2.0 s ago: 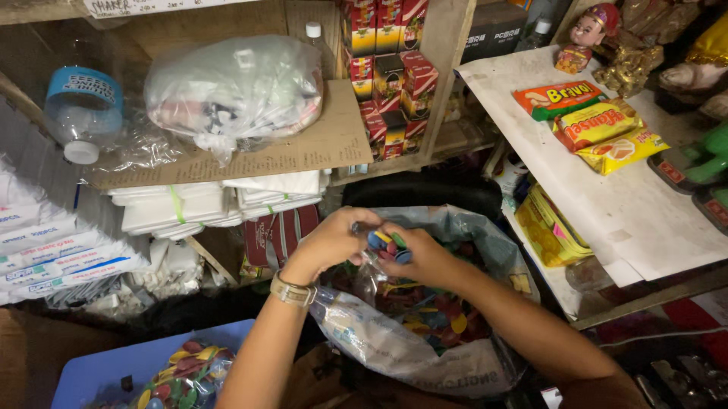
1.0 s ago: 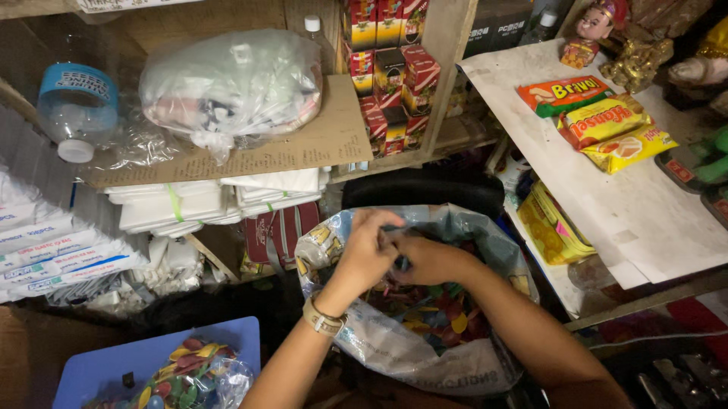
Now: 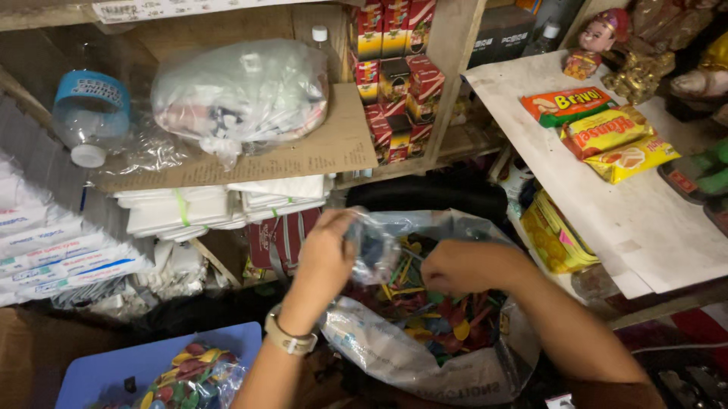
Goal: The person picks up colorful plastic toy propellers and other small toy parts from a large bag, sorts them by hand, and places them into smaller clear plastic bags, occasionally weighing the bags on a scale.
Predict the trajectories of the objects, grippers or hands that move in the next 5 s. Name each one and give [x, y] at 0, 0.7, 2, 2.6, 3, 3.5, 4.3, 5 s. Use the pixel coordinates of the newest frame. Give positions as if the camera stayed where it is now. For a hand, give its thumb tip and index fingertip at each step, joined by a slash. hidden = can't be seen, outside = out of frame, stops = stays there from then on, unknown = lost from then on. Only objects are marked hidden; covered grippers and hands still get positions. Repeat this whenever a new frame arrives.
small clear plastic bag: [371, 250] [348, 253] [350, 253] [364, 253] [364, 256] [360, 249] [360, 232] [360, 232]
bunch of colorful plastic spoons: hidden hidden hidden hidden hidden hidden [433, 240] [431, 260]
left hand: [343, 244]/[353, 220] [319, 243]/[331, 222] [320, 248]/[330, 224] [346, 252]/[344, 213] [344, 255]/[340, 217] [341, 253]/[338, 216] [435, 282]/[395, 235] [431, 296]/[424, 267]
right hand: [429, 280]/[431, 282] [412, 319]/[381, 264] [435, 274]/[412, 255] [394, 317]/[396, 308] [406, 319]/[394, 299] [401, 321]/[390, 298] [417, 251]/[418, 215] [444, 287]/[433, 237]

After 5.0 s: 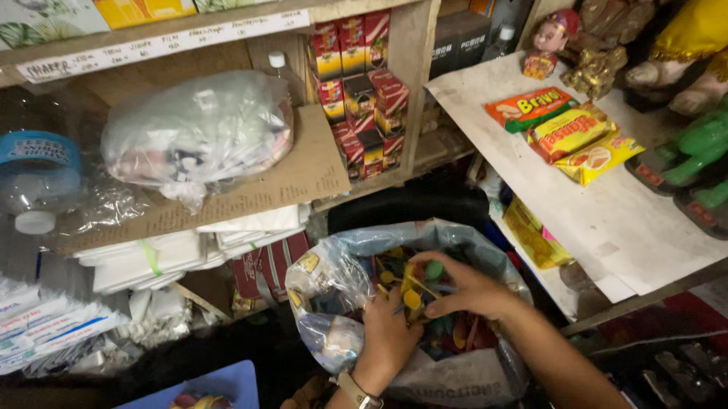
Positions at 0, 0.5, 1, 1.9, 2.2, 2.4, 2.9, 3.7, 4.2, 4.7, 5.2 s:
bunch of colorful plastic spoons: [414, 287] [408, 318] [422, 307] [416, 303] [405, 293] [401, 290] [404, 287] [397, 288] [410, 284] [409, 296] [409, 305]
left hand: [418, 323]/[408, 294] [396, 319]/[393, 314] [407, 324]/[399, 270] [417, 342]/[401, 286] [401, 321]/[402, 303] [402, 312]/[403, 302] [412, 321]/[374, 266] [371, 270]/[371, 252] [417, 300]/[405, 261] [415, 314]/[406, 292] [415, 325]/[406, 300]
right hand: [429, 315]/[413, 263] [410, 351]/[381, 287] [453, 311]/[420, 270] [439, 355]/[422, 302] [419, 334]/[399, 292] [419, 332]/[389, 282] [426, 302]/[411, 278] [409, 316]/[398, 291] [411, 319]/[399, 299] [411, 330]/[400, 289] [404, 339]/[403, 264]

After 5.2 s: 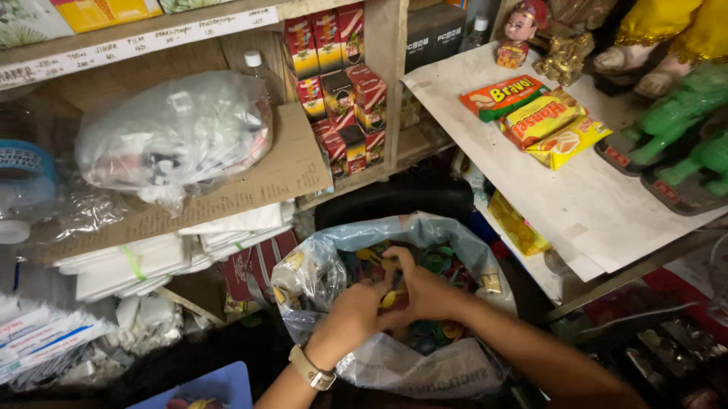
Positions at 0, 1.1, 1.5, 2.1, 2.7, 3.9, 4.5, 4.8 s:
bunch of colorful plastic spoons: [392, 294] [392, 263] [406, 255] [412, 255] [416, 276] [401, 286] [401, 286] [393, 280]
left hand: [398, 313]/[390, 289] [404, 293]/[357, 255] [432, 303]/[382, 253] [429, 300]/[414, 258] [417, 297]/[394, 256] [416, 293]/[383, 254] [392, 276]/[397, 263] [395, 285]/[368, 246]
right hand: [388, 327]/[385, 254] [392, 279]/[394, 258] [399, 247]/[404, 238] [402, 261]/[413, 235] [409, 286]/[408, 279] [394, 301]/[389, 282] [384, 301]/[378, 287] [385, 292]/[379, 270]

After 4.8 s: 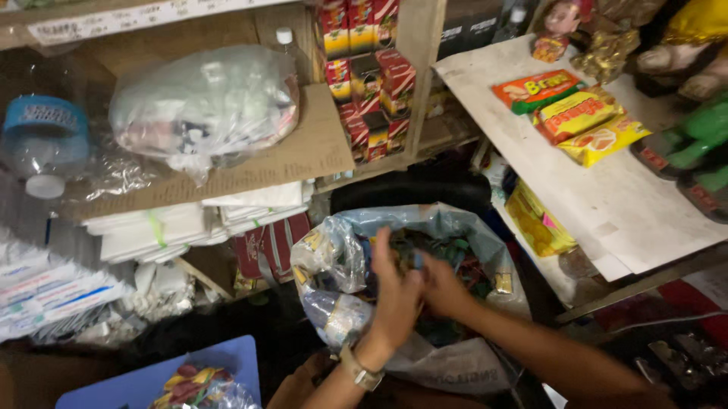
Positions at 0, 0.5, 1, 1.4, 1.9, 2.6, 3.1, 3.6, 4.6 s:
bunch of colorful plastic spoons: [414, 268] [434, 235] [450, 219] [405, 210] [331, 225] [336, 227] [335, 226] [348, 241] [340, 244]
left hand: [419, 273]/[394, 231] [443, 286]/[429, 238] [431, 301]/[420, 277] [342, 257]/[331, 247] [319, 258]/[325, 217] [319, 239]/[326, 215] [316, 233]/[315, 205] [335, 239]/[349, 218] [331, 252]/[345, 225]
right hand: [404, 279]/[399, 257] [415, 222]/[422, 221] [438, 197]/[441, 202] [391, 176]/[396, 194] [309, 225]/[321, 222] [324, 228]/[327, 220] [326, 224]/[325, 215] [347, 257]/[352, 254] [347, 260]/[338, 254]

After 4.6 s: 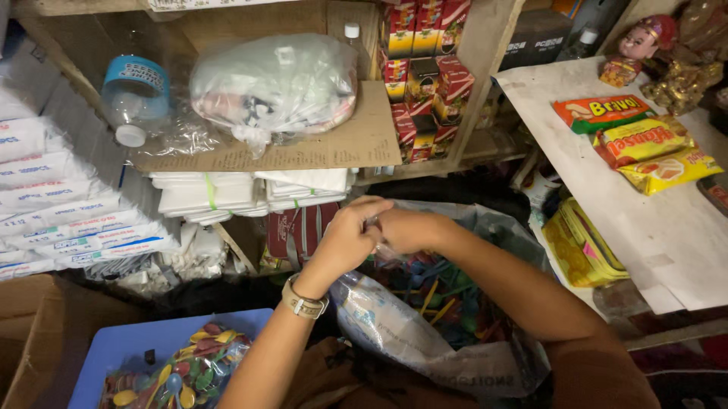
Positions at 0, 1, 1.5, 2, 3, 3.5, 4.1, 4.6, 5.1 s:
small clear plastic bag: [384, 248] [360, 224] [359, 237] stops
bunch of colorful plastic spoons: hidden hidden hidden hidden [455, 248] [441, 268] [456, 263] [464, 264] [467, 260]
left hand: [372, 234]/[389, 211] [338, 230]/[351, 199] [328, 246]/[333, 212] [339, 237]/[326, 204] [429, 287]/[405, 290] [477, 302]/[427, 236] [473, 266]/[458, 246] [484, 287]/[466, 244] [464, 264]/[461, 239]
right hand: [382, 249]/[374, 242] [417, 264]/[435, 259] [427, 282]/[438, 233] [432, 293]/[432, 253] [455, 278]/[468, 228] [442, 299]/[447, 246] [474, 281]/[486, 208] [468, 252]/[467, 242] [436, 292]/[480, 224]

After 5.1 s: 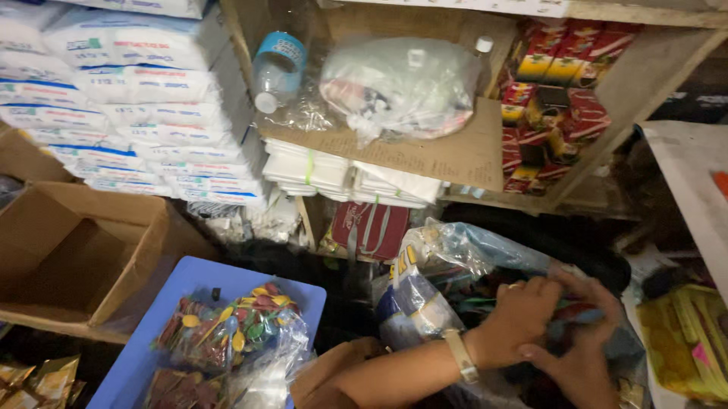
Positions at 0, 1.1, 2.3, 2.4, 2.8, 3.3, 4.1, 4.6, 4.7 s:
bunch of colorful plastic spoons: [560, 316] [543, 312] [521, 272] [526, 281] [517, 283] [522, 295] [509, 282] [537, 298] [534, 300]
left hand: [552, 318]/[557, 291] [528, 332]/[533, 287] [528, 289]/[525, 265] [532, 298]/[531, 270] [537, 303]/[525, 273] [535, 321]/[530, 295] [537, 309]/[520, 286] [568, 321]/[567, 317] [558, 327]/[546, 296]
right hand: [514, 336]/[593, 285] [602, 302]/[596, 297] [562, 328]/[571, 316] [541, 326]/[554, 305] [524, 322]/[522, 302] [553, 314]/[567, 293] [534, 318]/[538, 307] [572, 303]/[548, 292] [575, 308]/[551, 292]

